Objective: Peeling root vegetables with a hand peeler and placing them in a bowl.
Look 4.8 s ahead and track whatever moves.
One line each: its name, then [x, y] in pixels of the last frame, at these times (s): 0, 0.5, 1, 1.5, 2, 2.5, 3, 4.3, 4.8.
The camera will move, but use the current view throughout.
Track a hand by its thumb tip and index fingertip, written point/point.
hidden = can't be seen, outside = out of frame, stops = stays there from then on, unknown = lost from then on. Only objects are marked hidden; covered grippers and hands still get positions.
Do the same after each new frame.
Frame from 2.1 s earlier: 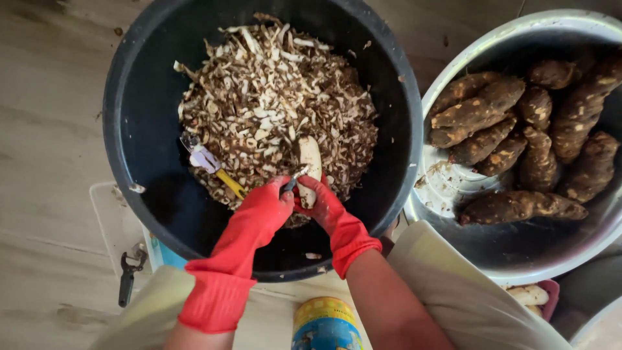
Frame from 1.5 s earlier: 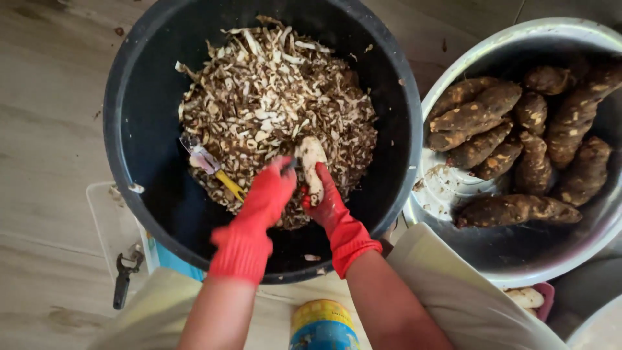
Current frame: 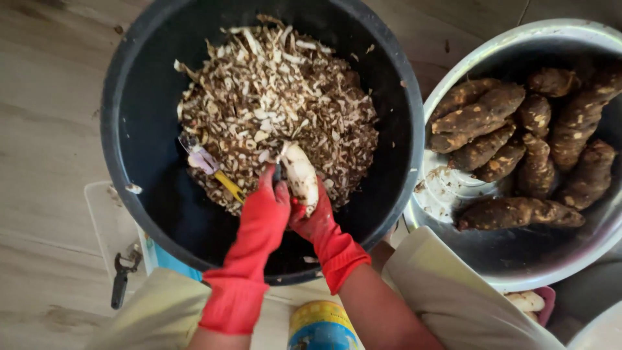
peeled white taro root: [300, 178] [302, 167] [306, 168] [309, 170] [310, 168] [313, 166] [317, 166] [314, 165] [307, 174]
black-handled peeler: [277, 173] [294, 195] [298, 186] [295, 164] [290, 159] [289, 166] [293, 168] [290, 147] [286, 165]
left hand: [280, 187]/[274, 169] [297, 210]/[293, 190] [299, 193]/[293, 174] [300, 175]/[295, 159] [292, 165]/[287, 152] [294, 176]/[291, 161] [295, 173]/[293, 162] [284, 154]/[280, 148] [287, 168]/[285, 158]
right hand: [312, 177]/[295, 180] [312, 172]/[311, 178] [303, 169]/[316, 175] [313, 160]/[310, 179] [325, 161]/[313, 184] [330, 161]/[314, 181] [332, 162]/[317, 180] [309, 174]/[330, 170] [294, 187]/[320, 167]

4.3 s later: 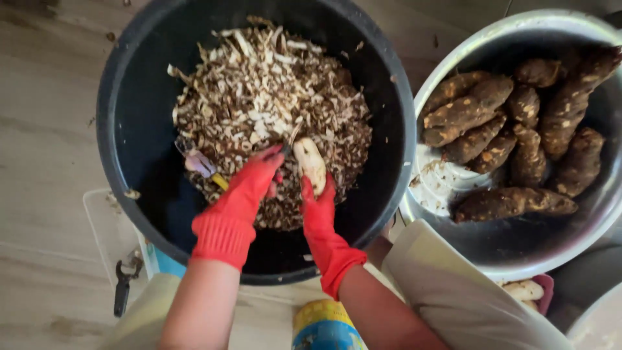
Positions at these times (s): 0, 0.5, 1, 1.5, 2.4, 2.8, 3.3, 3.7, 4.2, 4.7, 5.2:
peeled white taro root: [310, 166] [303, 175] [300, 171] [310, 166] [297, 173] [295, 169] [290, 179] stops
black-handled peeler: [286, 149] [283, 166] [286, 161] [290, 169] [286, 169] [282, 175] [275, 182] [283, 179] [281, 181] [279, 182] [276, 183]
left hand: [280, 155]/[275, 149] [282, 169]/[280, 159] [290, 182]/[280, 159] [288, 178]/[287, 170] [289, 177]/[286, 160] [291, 167]/[281, 157] [278, 192]/[273, 173] [286, 185]/[284, 171] [285, 190]/[276, 199] [294, 183]/[270, 183] [278, 190]/[277, 175]
right hand: [304, 174]/[326, 171] [290, 188]/[316, 168] [288, 190]/[313, 167] [293, 168]/[315, 162] [288, 184]/[315, 169] [286, 199]/[308, 169] [285, 189]/[297, 184] [297, 193]/[305, 184] [301, 185]/[305, 183] [293, 197]/[303, 178] [288, 196]/[304, 178]

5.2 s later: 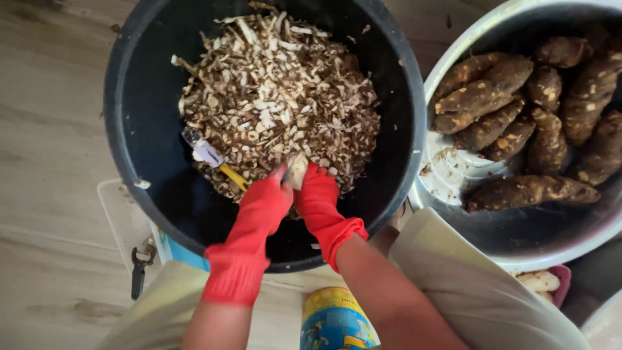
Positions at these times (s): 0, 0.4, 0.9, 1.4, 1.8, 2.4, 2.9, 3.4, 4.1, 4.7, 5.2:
peeled white taro root: [296, 171] [303, 170] [327, 163] [307, 162] [310, 269] [321, 303] [340, 315] [334, 297] [358, 257] [331, 346] [356, 271]
black-handled peeler: [285, 176] [290, 164] [266, 198] [266, 198] hidden hidden hidden hidden hidden hidden hidden
yellow-handled metal peeler: [217, 161] [217, 161] [207, 159] [172, 190] outside outside outside outside outside hidden hidden
left hand: [286, 183]/[285, 169] [290, 172]/[289, 155] [235, 159]/[211, 160] [225, 161]/[222, 137] [252, 248]/[244, 198] [225, 278]/[209, 239] [202, 339]/[174, 219] [219, 277]/[198, 199] outside/[306, 335] outside outside
right hand: [297, 189]/[312, 171] [298, 192]/[312, 174] [346, 138]/[316, 144] [350, 95]/[273, 127] [333, 233]/[275, 211] [337, 293]/[288, 238] [389, 273]/[290, 283] [380, 262]/[291, 263] [470, 190]/[303, 212] [384, 304]/[261, 316] [434, 226]/[304, 224]

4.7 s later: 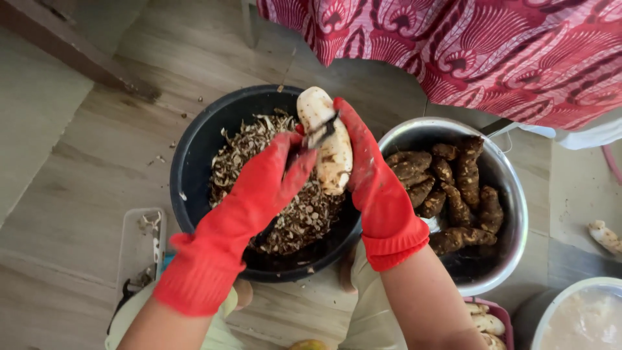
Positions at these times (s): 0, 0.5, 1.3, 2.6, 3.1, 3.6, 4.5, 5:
peeled white taro root: [327, 141] [334, 134] [337, 133] [332, 128] [342, 123] [340, 123] [355, 122] [360, 127]
yellow-handled metal peeler: [311, 139] [321, 156] [319, 161] [320, 154] [319, 153] [330, 170] [331, 165] [350, 172]
left hand: [312, 162]/[302, 148] [327, 168]/[322, 165] [324, 175]/[317, 149] [328, 166]/[317, 150] [319, 161]/[328, 171] [335, 176]/[312, 127] [335, 172]/[334, 132] [359, 197]/[342, 150]
right hand: [340, 106]/[309, 120] [351, 97]/[318, 118] [359, 99]/[325, 108] [351, 97]/[320, 113] [367, 85]/[342, 101] [361, 97]/[325, 99] [383, 98]/[345, 85] [396, 114]/[359, 96]

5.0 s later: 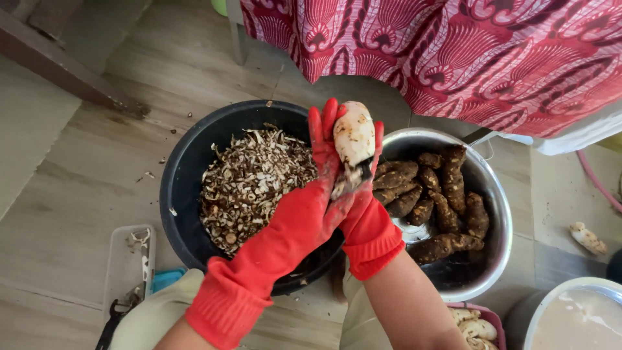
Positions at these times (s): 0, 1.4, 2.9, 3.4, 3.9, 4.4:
peeled white taro root: [354, 141] outside hidden hidden hidden hidden
yellow-handled metal peeler: [345, 183] [223, 229] [262, 255] [266, 259] [276, 208] [248, 162]
long brown unpeeled taro root: [445, 247] [445, 247] [448, 232] [445, 217] [395, 164] [317, 160]
left hand: [354, 207]/[337, 162] [250, 196]/[246, 197] [269, 259]/[265, 250] [275, 262]/[266, 252] [278, 222]/[275, 193] [293, 200]/[260, 113]
right hand: [386, 129]/[352, 112] [468, 348]/outside [427, 238]/[436, 249] [420, 220]/[419, 228] [383, 192]/[384, 173] [332, 171]/[324, 127]

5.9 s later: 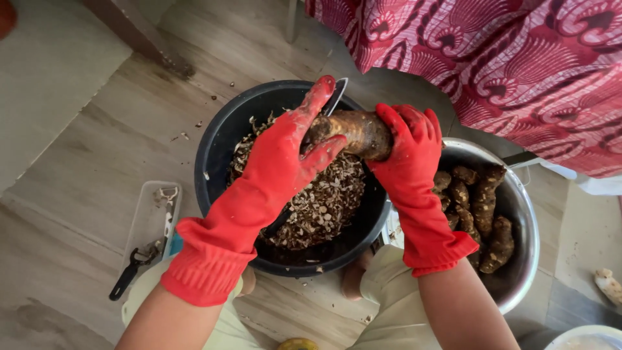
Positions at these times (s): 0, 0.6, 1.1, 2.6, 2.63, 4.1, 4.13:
black-handled peeler: [278, 222] [278, 222] [278, 222] [278, 222] [278, 222] [292, 211] [292, 212]
yellow-handled metal peeler: [322, 119] [307, 127] [352, 140] [321, 122] [305, 130] [262, 174] [262, 174]
long brown unpeeled taro root: [355, 134] [384, 112] [364, 146] [366, 138] [366, 140] [303, 197] [303, 198]
left hand: [339, 146]/[330, 86] [297, 124]/[303, 89] [363, 182]/[363, 104] [331, 124]/[313, 107] [318, 132]/[300, 117] [289, 228]/[289, 211] [291, 225]/[291, 211]
right hand: [362, 148]/[379, 109] [356, 151]/[378, 121] [392, 118]/[362, 138] [406, 124]/[365, 128] [404, 124]/[365, 129] [313, 189]/[304, 204] [313, 191]/[304, 205]

